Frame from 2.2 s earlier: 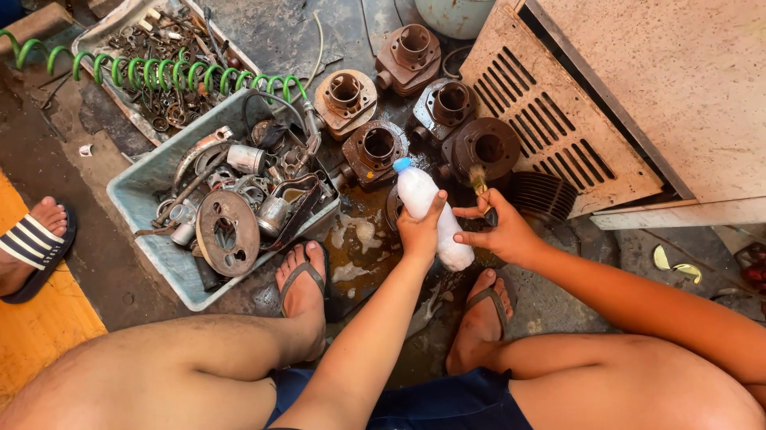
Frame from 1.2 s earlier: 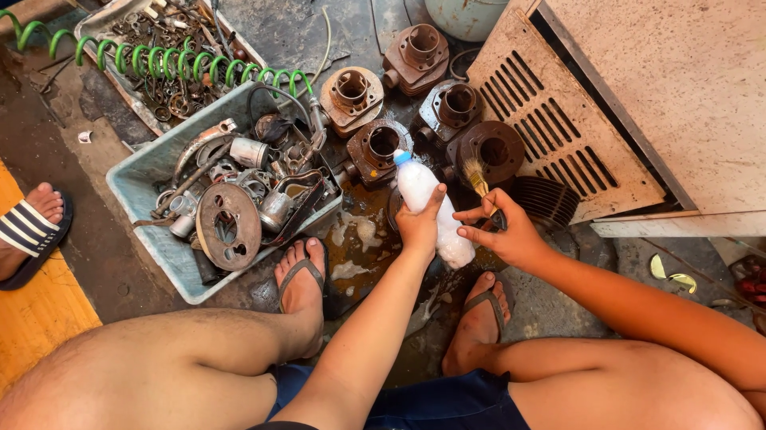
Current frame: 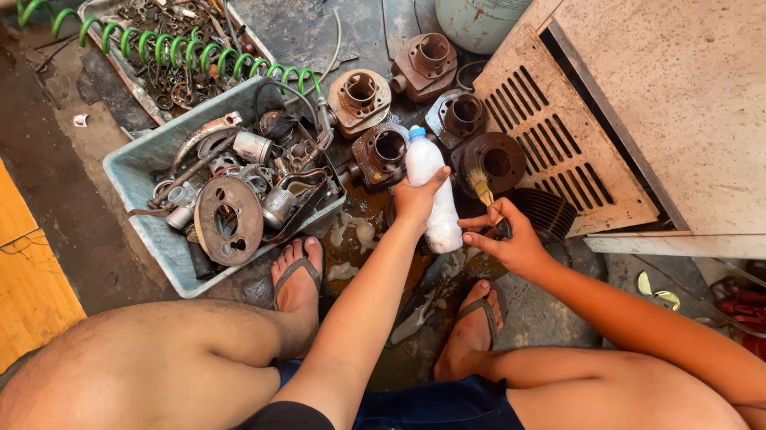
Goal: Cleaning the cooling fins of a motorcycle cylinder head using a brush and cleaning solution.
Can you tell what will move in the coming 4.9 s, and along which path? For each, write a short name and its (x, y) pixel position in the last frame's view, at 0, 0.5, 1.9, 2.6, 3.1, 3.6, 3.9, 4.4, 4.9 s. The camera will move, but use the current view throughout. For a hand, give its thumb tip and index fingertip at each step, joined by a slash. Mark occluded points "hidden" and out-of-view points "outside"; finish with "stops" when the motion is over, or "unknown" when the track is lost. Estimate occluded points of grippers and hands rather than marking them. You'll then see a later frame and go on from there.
white plastic bottle with blue cap: (433, 191) (428, 188) (384, 222) (380, 225) (383, 242) (379, 256) (372, 253) (369, 246) (372, 253)
small black-handled brush: (491, 204) (486, 205) (487, 217) (492, 229) (499, 235) (500, 237) stops
left hand: (453, 170)/(433, 180) (446, 165)/(428, 177) (398, 206)/(380, 210) (393, 208)/(375, 211) (396, 226)/(381, 228) (397, 244)/(385, 238) (388, 238)/(375, 236) (379, 226)/(369, 230) (383, 233)/(374, 239)
right hand: (459, 239)/(489, 225) (458, 238)/(486, 227) (463, 247)/(486, 236) (469, 262)/(494, 251) (475, 267)/(501, 254) stops

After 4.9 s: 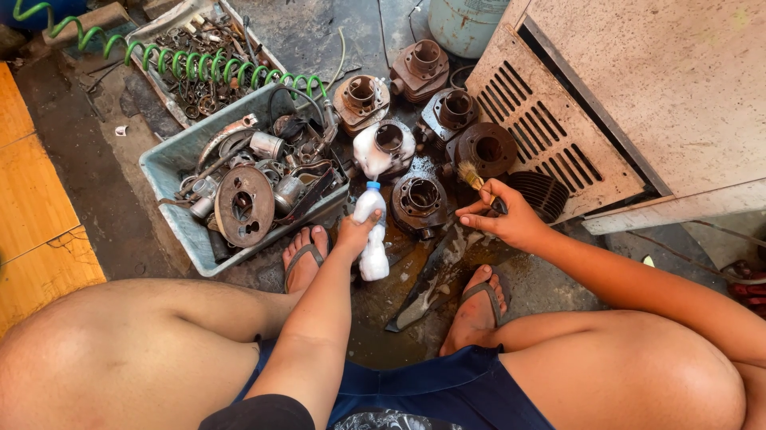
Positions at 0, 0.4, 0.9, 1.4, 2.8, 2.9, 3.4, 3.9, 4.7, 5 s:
white plastic bottle with blue cap: (371, 232) (378, 235) (393, 148) (370, 131) (355, 196) stops
small black-handled brush: (482, 189) (484, 188) (479, 166) (441, 138) (398, 104) (409, 124) (394, 151) (414, 145) (376, 149) (384, 154)
left hand: (381, 212)/(373, 220) (386, 215)/(378, 227) (415, 137)/(403, 139) (374, 149)/(384, 132) (346, 205)/(365, 186) stops
right hand: (461, 219)/(484, 205) (463, 219)/(486, 205) (470, 167)/(466, 177) (443, 140)/(439, 142) (398, 111)/(400, 114) (407, 121)/(406, 131) (396, 167)/(403, 167) (408, 162)/(413, 159) (373, 165)/(381, 161) (384, 176)/(389, 169)

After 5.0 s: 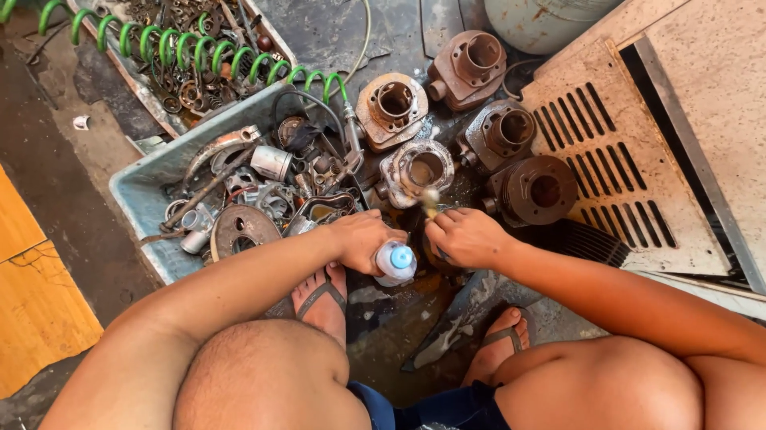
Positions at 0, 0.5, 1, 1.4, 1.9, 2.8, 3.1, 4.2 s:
white plastic bottle with blue cap: (395, 263) (394, 263) (396, 264) (395, 263) (394, 265) (394, 265) (393, 265) (384, 274)
small black-handled brush: (432, 210) (458, 195) (408, 181) (389, 149) (458, 163) (443, 216) (432, 221) (435, 212)
left hand: (384, 275)/(405, 248) (384, 275)/(406, 247) (386, 275)/(404, 251) (384, 275)/(405, 250) (384, 276)/(405, 249) (384, 278)/(405, 250) (382, 279)/(404, 251) (372, 288)/(391, 265)
right hand: (430, 240)/(437, 230) (448, 221)/(457, 214) (397, 190)/(408, 186) (388, 164)/(394, 163) (457, 167)/(458, 177) (447, 238)/(454, 235) (438, 244)/(444, 240) (434, 234)/(444, 228)

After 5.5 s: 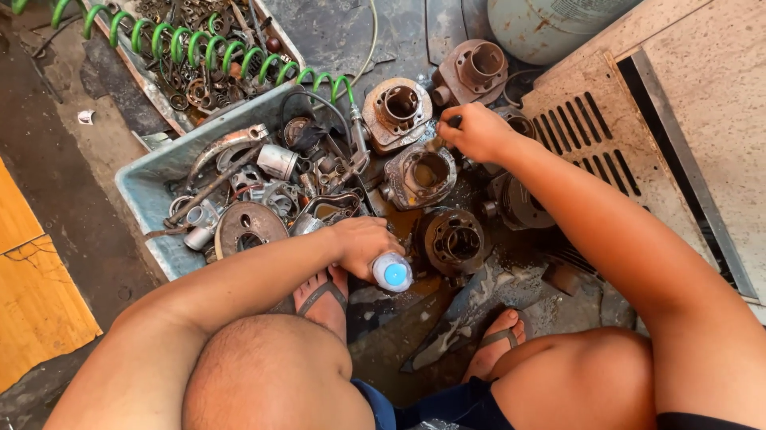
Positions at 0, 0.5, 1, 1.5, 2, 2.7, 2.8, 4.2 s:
small black-handled brush: (444, 133) (476, 183) (456, 202) (429, 207) (438, 211) (450, 170) (454, 175) (502, 162)
right hand: (439, 127)/(443, 138) (476, 179)/(471, 186) (454, 221)/(461, 217) (426, 230)/(437, 224) (445, 229)/(450, 228) (449, 168)/(445, 174) (453, 170)/(446, 175) (497, 163)/(501, 167)

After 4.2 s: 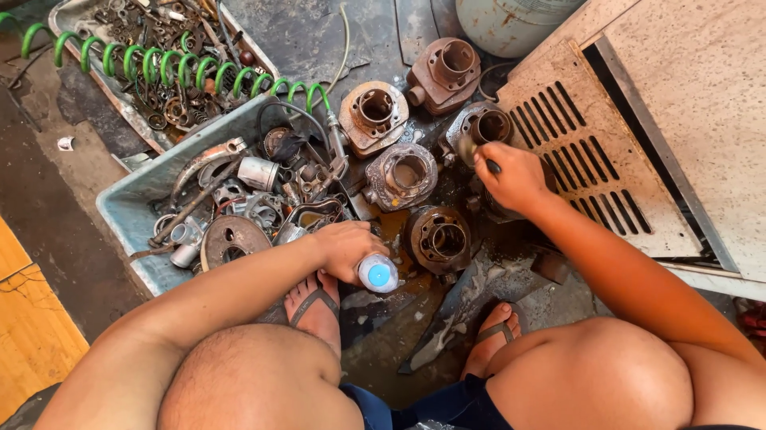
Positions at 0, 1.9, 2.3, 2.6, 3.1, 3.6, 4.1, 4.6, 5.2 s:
white plastic bottle with blue cap: (376, 274) hidden (547, 242) (491, 203) (463, 206) (530, 288) (408, 214) (512, 257) (525, 295)
small black-handled brush: (480, 158) (522, 324) (527, 317) (546, 316) (537, 309) (525, 313) (514, 317) (574, 271) (554, 308)
right hand: (475, 159)/(480, 163) (527, 343)/(524, 329) (524, 332)/(534, 325) (535, 331)/(544, 322) (527, 315)/(540, 315) (518, 326)/(526, 322) (516, 320)/(518, 320) (567, 269)/(553, 268) (534, 318)/(532, 299)

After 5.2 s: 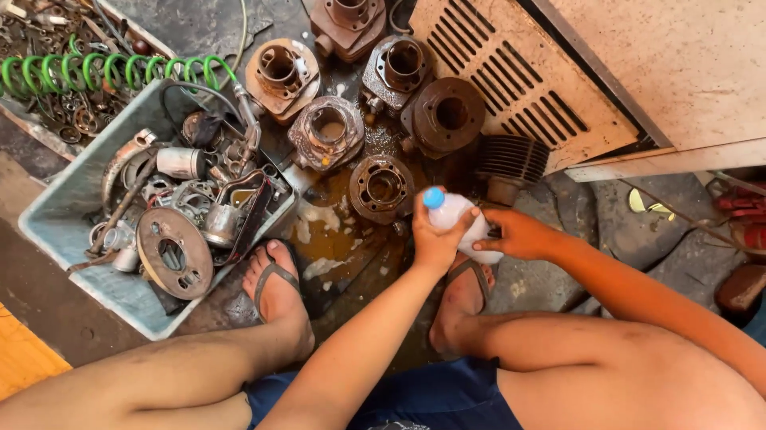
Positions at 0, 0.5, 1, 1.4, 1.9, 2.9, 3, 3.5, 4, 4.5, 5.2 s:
white plastic bottle with blue cap: (461, 225) (461, 243) (458, 244) (456, 243) (455, 236) (451, 220) (451, 220) (449, 223) (449, 237) (442, 247) (445, 251)
small black-handled brush: (493, 231) (487, 248) (484, 248) (482, 246) (481, 241) (477, 227) (477, 226) (476, 227) (474, 239) (468, 246) (468, 249)
left hand: (476, 211)/(438, 190) (470, 235)/(445, 222) (467, 235)/(442, 226) (466, 233)/(440, 224) (464, 226)/(438, 218) (460, 201)/(436, 195) (459, 201)/(436, 196) (453, 203)/(430, 199) (455, 220)/(431, 216) (446, 229)/(424, 225) (445, 232)/(426, 229)
right hand: (474, 245)/(472, 227) (470, 258)/(481, 250) (469, 256)/(482, 249) (466, 254)/(481, 247) (463, 246)/(480, 241) (457, 232)/(472, 224) (457, 232)/(472, 224) (456, 232)/(469, 224) (456, 246)/(471, 238) (453, 253)/(467, 245) (453, 260)/(468, 251)

